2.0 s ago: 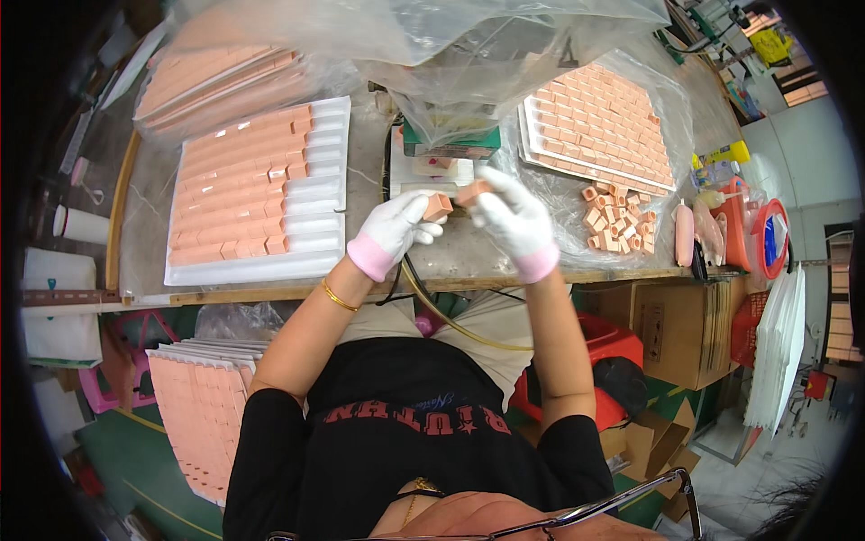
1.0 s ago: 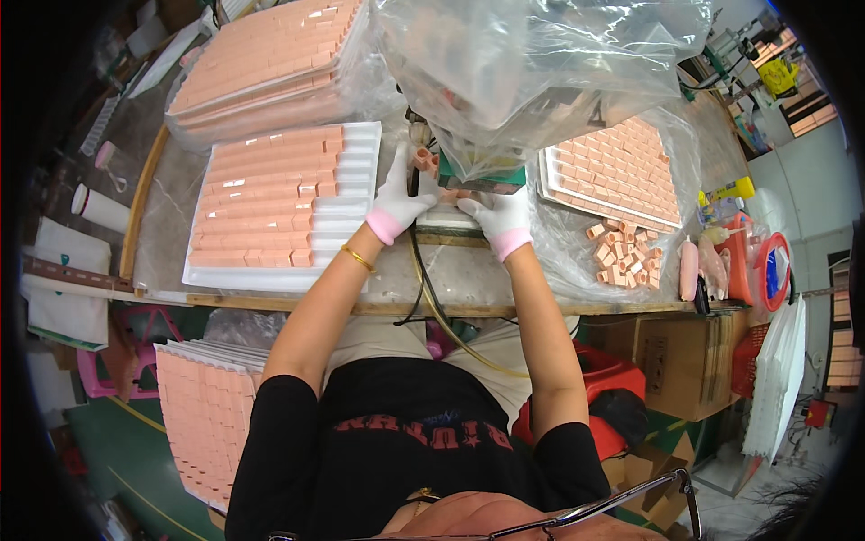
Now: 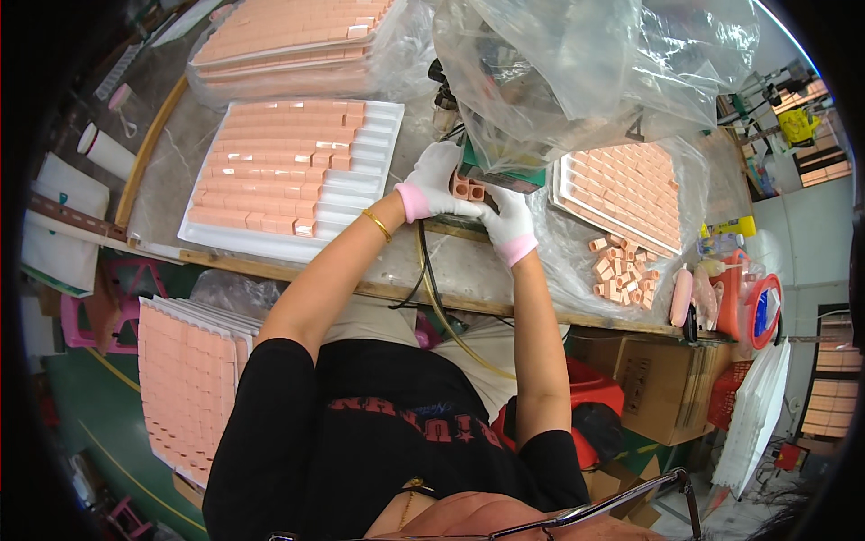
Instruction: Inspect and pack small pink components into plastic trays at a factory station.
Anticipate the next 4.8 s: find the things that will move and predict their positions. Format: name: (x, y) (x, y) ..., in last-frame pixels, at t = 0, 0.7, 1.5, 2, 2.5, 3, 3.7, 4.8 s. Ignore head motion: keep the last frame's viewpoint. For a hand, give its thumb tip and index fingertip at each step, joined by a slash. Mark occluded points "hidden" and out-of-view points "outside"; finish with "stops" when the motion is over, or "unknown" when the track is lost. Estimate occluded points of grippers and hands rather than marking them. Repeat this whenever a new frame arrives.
bunch of pink components: (461, 187) (446, 208) (515, 221) (339, 291) (213, 480) (210, 473) (230, 470) hidden
left hand: (481, 213)/(472, 146) (470, 234)/(464, 204) (513, 250)/(509, 215) (334, 296)/(349, 261) (228, 482)/(195, 472) (223, 471)/(200, 468) (238, 468)/(220, 464) (383, 251)/(384, 233)
right hand: (478, 204)/(480, 178) (473, 231)/(478, 204) (525, 231)/(512, 212) (529, 236)/(523, 232) (534, 222)/(525, 212) (537, 219)/(525, 209) (540, 217)/(526, 207) outside/(460, 517)

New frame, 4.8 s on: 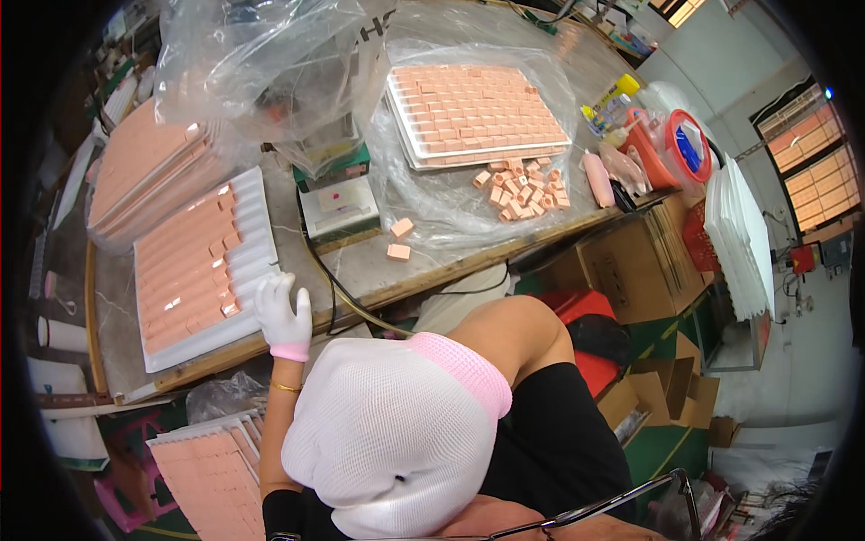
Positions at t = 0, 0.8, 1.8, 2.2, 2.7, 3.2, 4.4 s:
white ridged plastic tray: (747, 233) (747, 233) (774, 226) (745, 160) (601, 207) (480, 223) (232, 504)
left hand: (301, 294)/(292, 278) (292, 289)/(283, 275) (296, 275)/(287, 267) (319, 240)/(317, 226) (401, 60)/(468, 110) (330, 275)/(317, 249) outside
right hand: (357, 506)/(381, 470) (596, 187)/(597, 176) (775, 244)/(777, 245) (707, 291)/(711, 283) (582, 369)/(584, 359) (530, 330)/(526, 326) (228, 434)/(228, 438)

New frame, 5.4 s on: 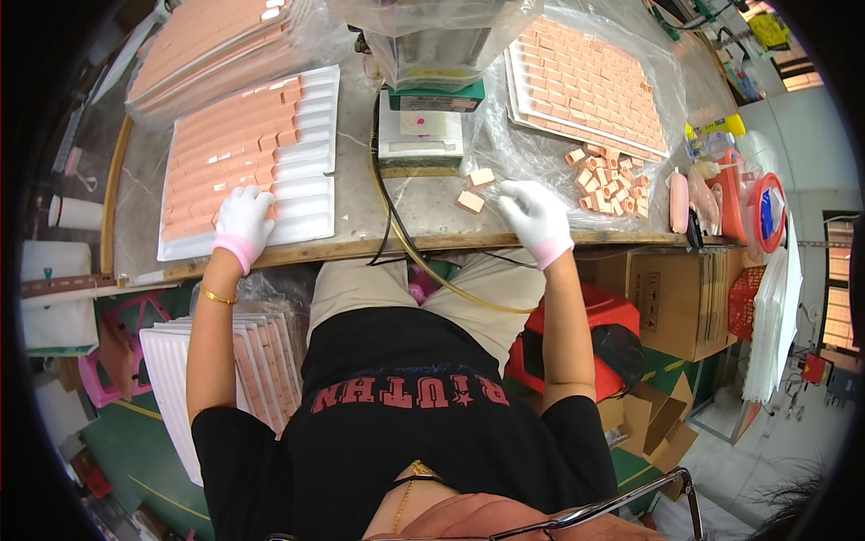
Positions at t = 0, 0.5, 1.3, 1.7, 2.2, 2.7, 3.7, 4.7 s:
assembled pink component: (481, 176) (490, 170) (446, 188) (433, 196) (145, 339) (163, 337) hidden (142, 340)
assembled pink component: (470, 202) (470, 202) (464, 206) (444, 196) hidden hidden hidden (148, 347)
left hand: (266, 218)/(270, 204) (393, 214)/(390, 195) (439, 197)/(441, 165) (438, 215)/(438, 188) (145, 341)/(142, 337) (161, 345)/(154, 344) (484, 153)/(492, 130) (295, 144)/(301, 123)
right hand: (511, 195)/(510, 184) (504, 184)/(498, 162) (483, 213)/(471, 191) (455, 205)/(453, 177) (498, 174)/(494, 156) (493, 187)/(487, 171) (511, 217)/(518, 207) (463, 164)/(463, 140)

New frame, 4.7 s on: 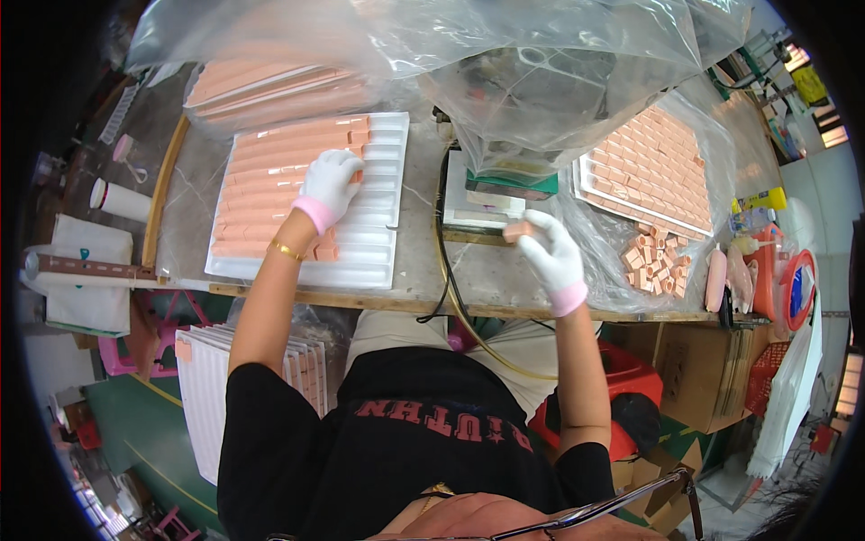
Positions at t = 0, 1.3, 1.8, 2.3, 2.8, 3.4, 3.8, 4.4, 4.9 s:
pink plastic insert: (516, 231) (507, 202) hidden hidden hidden hidden hidden hidden hidden
pink hexagonal shell: (355, 176) (507, 202) hidden hidden hidden hidden hidden hidden hidden
pink plastic insert: hidden hidden (634, 234) (561, 228) (470, 233) (482, 232) (522, 202) hidden hidden
pink hexagonal shell: hidden hidden hidden (353, 165) (367, 166) (465, 229) (521, 202) hidden hidden
pink hexagonal shell: hidden hidden hidden hidden hidden hidden hidden (351, 148) (472, 226)
left hand: (359, 185)/(367, 166) (412, 193)/(412, 167) (332, 166)/(335, 155) (344, 172)/(345, 159) (358, 169)/(366, 156) (460, 241)/(466, 218) (412, 178)/(421, 153) (350, 155)/(355, 140) (471, 246)/(470, 220)
right hand: (523, 238)/(526, 211) (495, 206)/(506, 188) (628, 232)/(641, 224) (568, 229)/(575, 212) (476, 238)/(483, 215) (482, 242)/(489, 216) (514, 212)/(528, 197) (623, 241)/(637, 248) (578, 218)/(588, 202)

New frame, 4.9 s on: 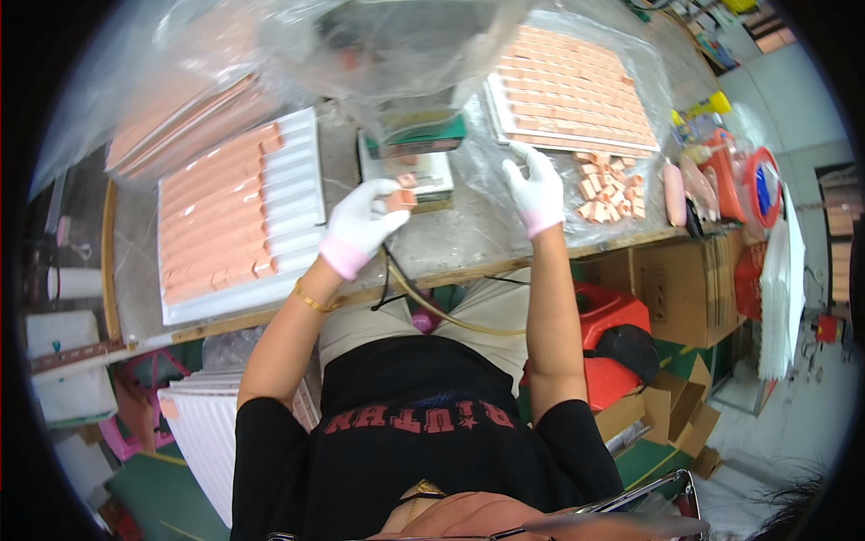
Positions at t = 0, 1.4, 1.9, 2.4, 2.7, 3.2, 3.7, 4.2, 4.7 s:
pink hexagonal shell: (400, 200) (401, 206) (418, 203) (423, 165) (409, 164) hidden hidden hidden hidden
row of pink components: hidden hidden hidden hidden hidden (333, 261) (180, 407) stops
left hand: (403, 220)/(396, 195) (403, 224)/(398, 196) (419, 221)/(416, 191) (384, 168)/(371, 137) (392, 158)/(376, 134) (339, 280)/(330, 252) (187, 400)/(181, 397) (184, 415)/(167, 423) (258, 278)/(254, 259)
right hand: (509, 165)/(516, 146) (430, 211)/(423, 184) (428, 225)/(426, 190) (412, 166)/(420, 146) (417, 167)/(427, 149) (370, 258)/(352, 239) (362, 266)/(346, 251) (376, 264)/(363, 248) (473, 225)/(469, 206)

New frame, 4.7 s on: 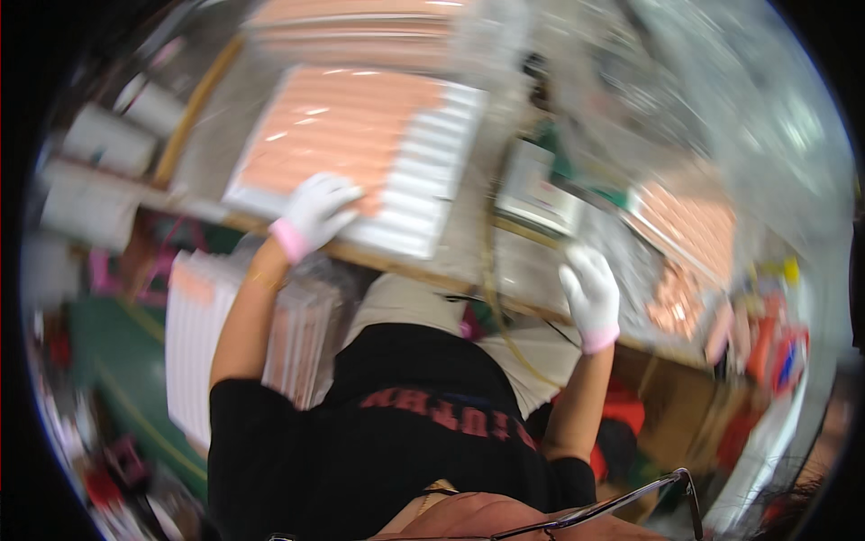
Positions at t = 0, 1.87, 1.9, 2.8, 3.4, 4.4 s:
pink plastic component: hidden (402, 98) (405, 99) (543, 229) hidden hidden
pink plastic component: hidden hidden hidden hidden (417, 84) (544, 230)
left hand: (343, 213)/(350, 193) (394, 109)/(403, 99) (397, 107)/(407, 96) (516, 221)/(531, 190) (415, 87)/(418, 77) (533, 241)/(543, 214)
right hand: (564, 270)/(569, 253) (605, 221)/(619, 214) (623, 240)/(632, 235) (535, 239)/(549, 222) (643, 241)/(652, 239) (553, 234)/(556, 223)

